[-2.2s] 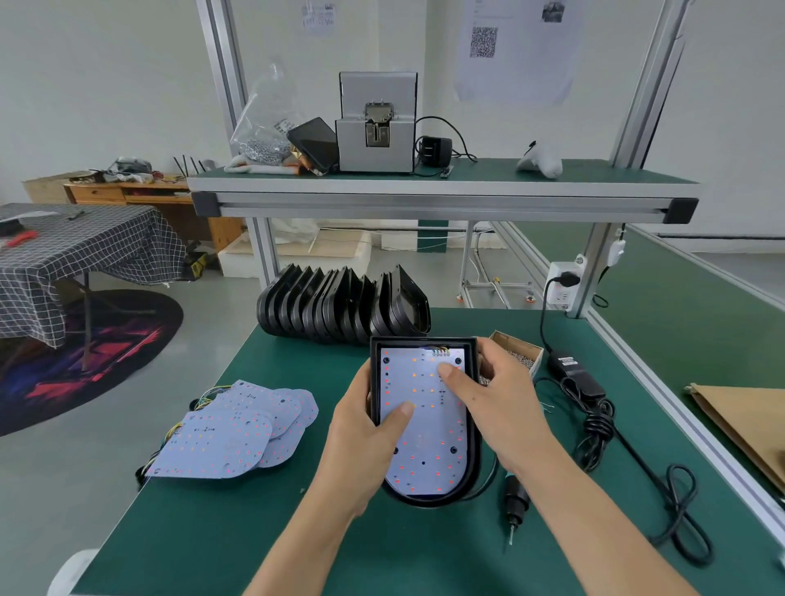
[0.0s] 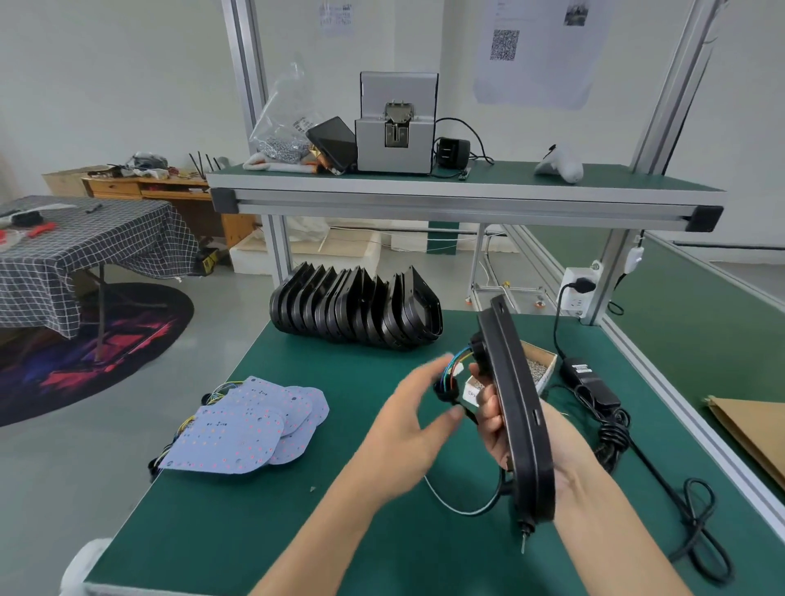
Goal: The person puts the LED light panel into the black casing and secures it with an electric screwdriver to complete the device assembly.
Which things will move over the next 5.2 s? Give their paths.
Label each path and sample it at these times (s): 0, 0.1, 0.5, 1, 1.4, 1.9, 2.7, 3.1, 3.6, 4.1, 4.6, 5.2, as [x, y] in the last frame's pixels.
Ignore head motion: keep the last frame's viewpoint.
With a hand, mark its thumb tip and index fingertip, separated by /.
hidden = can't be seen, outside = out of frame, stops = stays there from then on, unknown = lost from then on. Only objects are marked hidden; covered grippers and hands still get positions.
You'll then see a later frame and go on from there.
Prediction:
black casing with LED panel and cable: hidden [518, 406] [548, 399] [459, 450] [465, 471] [453, 459] [455, 464] [450, 460] [463, 477] stops
left hand: [458, 411]/[459, 367] [462, 392]/[464, 380] [436, 385]/[443, 396] [429, 350]/[421, 376] [443, 359]/[442, 378] [460, 353]/[452, 375] [469, 357]/[457, 381] [471, 351]/[462, 376] [465, 361]/[459, 386] [464, 369]/[455, 395] [462, 375]/[456, 401] [445, 372]/[440, 397]

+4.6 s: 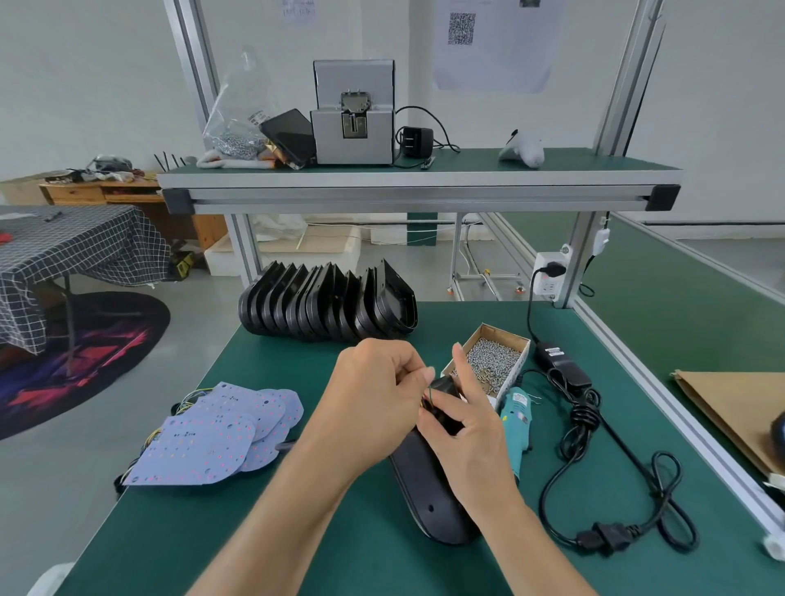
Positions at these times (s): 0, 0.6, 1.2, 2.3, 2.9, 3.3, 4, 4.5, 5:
black casing with LED panel and cable: [432, 467] [432, 467] [390, 442] [446, 429] [447, 435] [435, 444] [429, 434] [424, 428] [428, 437]
left hand: [426, 368]/[420, 395] [409, 366]/[404, 392] [364, 328]/[370, 348] [406, 355]/[410, 355] [393, 357]/[406, 350] [400, 374]/[402, 343] [400, 361]/[406, 343] [397, 362]/[403, 332] [398, 361]/[399, 343]
right hand: [411, 412]/[411, 391] [407, 408]/[411, 384] [394, 427]/[409, 360] [429, 389]/[423, 311] [433, 372]/[421, 311] [426, 371]/[419, 324] [421, 380]/[431, 314] [411, 405]/[419, 310] [412, 399]/[428, 311]

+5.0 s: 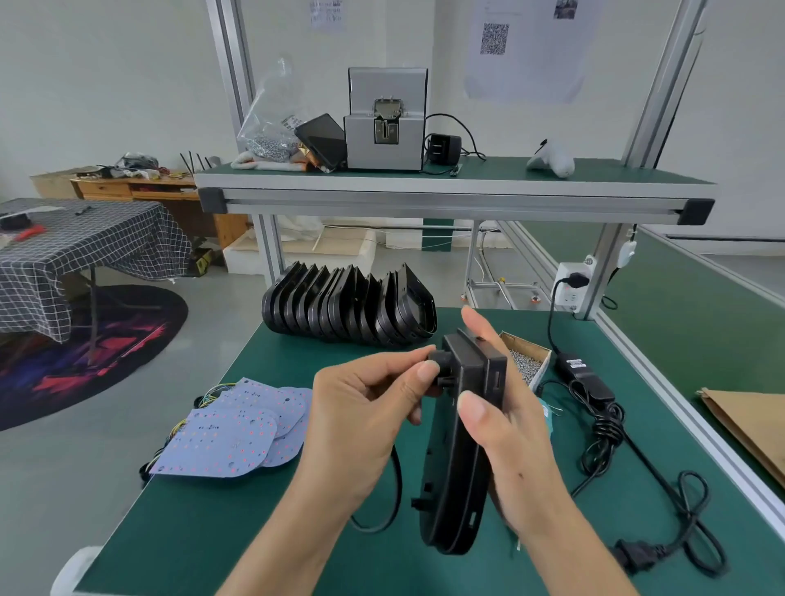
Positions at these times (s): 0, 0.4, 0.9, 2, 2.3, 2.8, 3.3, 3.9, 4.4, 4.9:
black casing with LED panel and cable: [461, 442] [461, 456] [454, 462] [445, 475] [449, 476] [454, 479] [472, 473] [459, 478] [451, 475] [422, 484]
left hand: [433, 365]/[434, 347] [443, 383]/[447, 370] [419, 385]/[399, 418] [444, 403]/[435, 432] [447, 408]/[436, 438] [434, 392]/[427, 420] [450, 423]/[452, 409] [438, 422]/[446, 405] [428, 488]/[419, 454] [404, 478]/[388, 487]
right hand: [447, 403]/[462, 317] [451, 420]/[459, 333] [445, 452]/[440, 369] [467, 429]/[442, 412] [471, 435]/[448, 419] [469, 497]/[480, 374] [467, 450]/[482, 362] [440, 467]/[465, 364] [403, 409]/[464, 398] [433, 454]/[439, 421]

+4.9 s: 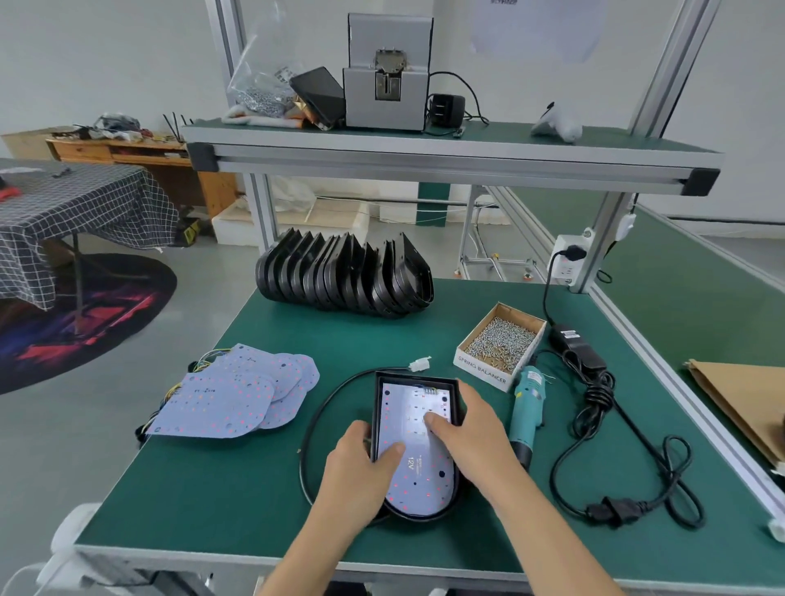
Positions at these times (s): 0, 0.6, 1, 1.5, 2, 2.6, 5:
black casing with LED panel and cable: [417, 446] [426, 445] [435, 437] [443, 436] stops
teal electric screwdriver: [525, 421] [525, 421] [525, 421] [525, 421] [544, 406] [558, 402] hidden
left hand: [401, 440]/[385, 448] [405, 461]/[396, 446] [420, 443]/[404, 436] [488, 343]/[492, 346] [489, 354]/[499, 351] [498, 351]/[496, 352] [455, 397]/[464, 410]
right hand: [430, 417]/[436, 386] [438, 412]/[449, 385] [503, 357]/[499, 368] [499, 406]/[539, 407] [522, 411]/[538, 427] [538, 402]/[535, 417] unknown

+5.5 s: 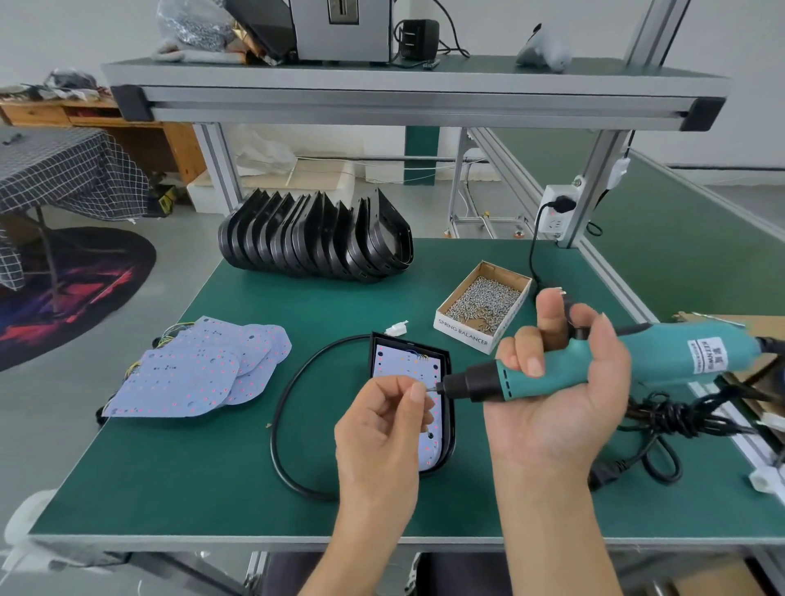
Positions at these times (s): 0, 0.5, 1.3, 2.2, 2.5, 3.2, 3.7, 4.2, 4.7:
teal electric screwdriver: hidden [582, 376] [527, 387] [491, 377] [490, 376] [487, 375] [579, 363] [568, 383] [561, 393]
small silver screw: [427, 390] [427, 409] [404, 442] [399, 442] [399, 441] [399, 442] hidden hidden hidden
left hand: [414, 386]/[424, 389] [346, 385]/[357, 395] [389, 413]/[362, 433] [383, 416]/[361, 434] [385, 414]/[360, 432] [385, 414]/[360, 433] [396, 413]/[367, 438] [435, 308]/[437, 312] [467, 317]/[474, 316]

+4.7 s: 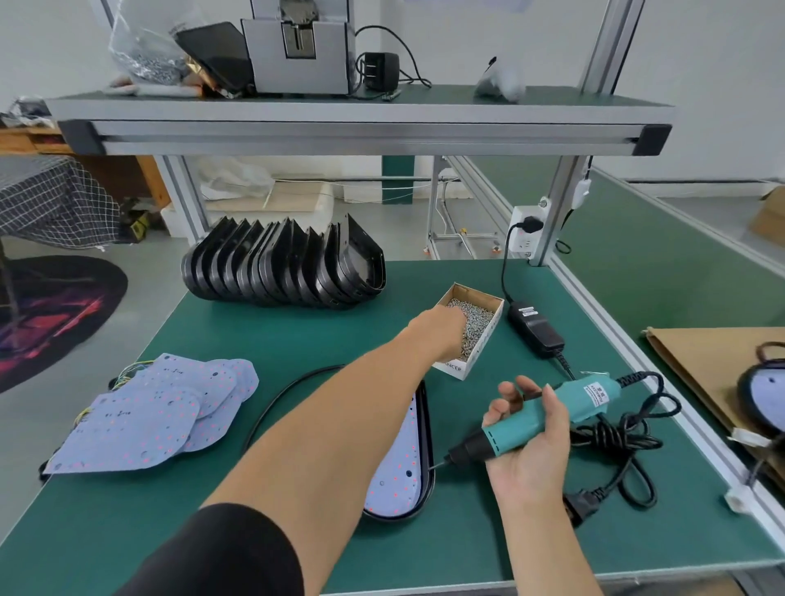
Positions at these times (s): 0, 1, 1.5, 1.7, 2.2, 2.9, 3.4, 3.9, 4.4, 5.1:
black casing with LED panel and cable: [400, 450] [400, 450] [400, 450] [400, 450] [400, 450] [400, 450] [390, 441] [390, 439] [388, 439] [383, 442]
teal electric screwdriver: [535, 420] [534, 418] [538, 384] [536, 386] [543, 393] [524, 382] [472, 343] [465, 332] [451, 327] [431, 326]
small silver screw: hidden [418, 343] [402, 409] [402, 415] [403, 420] [386, 413] [362, 392] [356, 395] [349, 394] [342, 397]
left hand: [441, 342]/[447, 342] [411, 350]/[415, 349] [387, 402]/[398, 413] [390, 406]/[407, 424] [386, 408]/[404, 431] [389, 409]/[382, 401] [363, 414]/[345, 426] [357, 414]/[340, 430] [358, 410]/[341, 430] [353, 411]/[336, 434]
right hand: [534, 384]/[514, 384] [531, 386]/[516, 386] [551, 344]/[531, 346] [549, 347]/[528, 349] [548, 351]/[527, 354] [527, 346]/[507, 349] [456, 318]/[445, 323] [440, 314]/[433, 318] [423, 306]/[415, 311] [390, 309]/[388, 321]

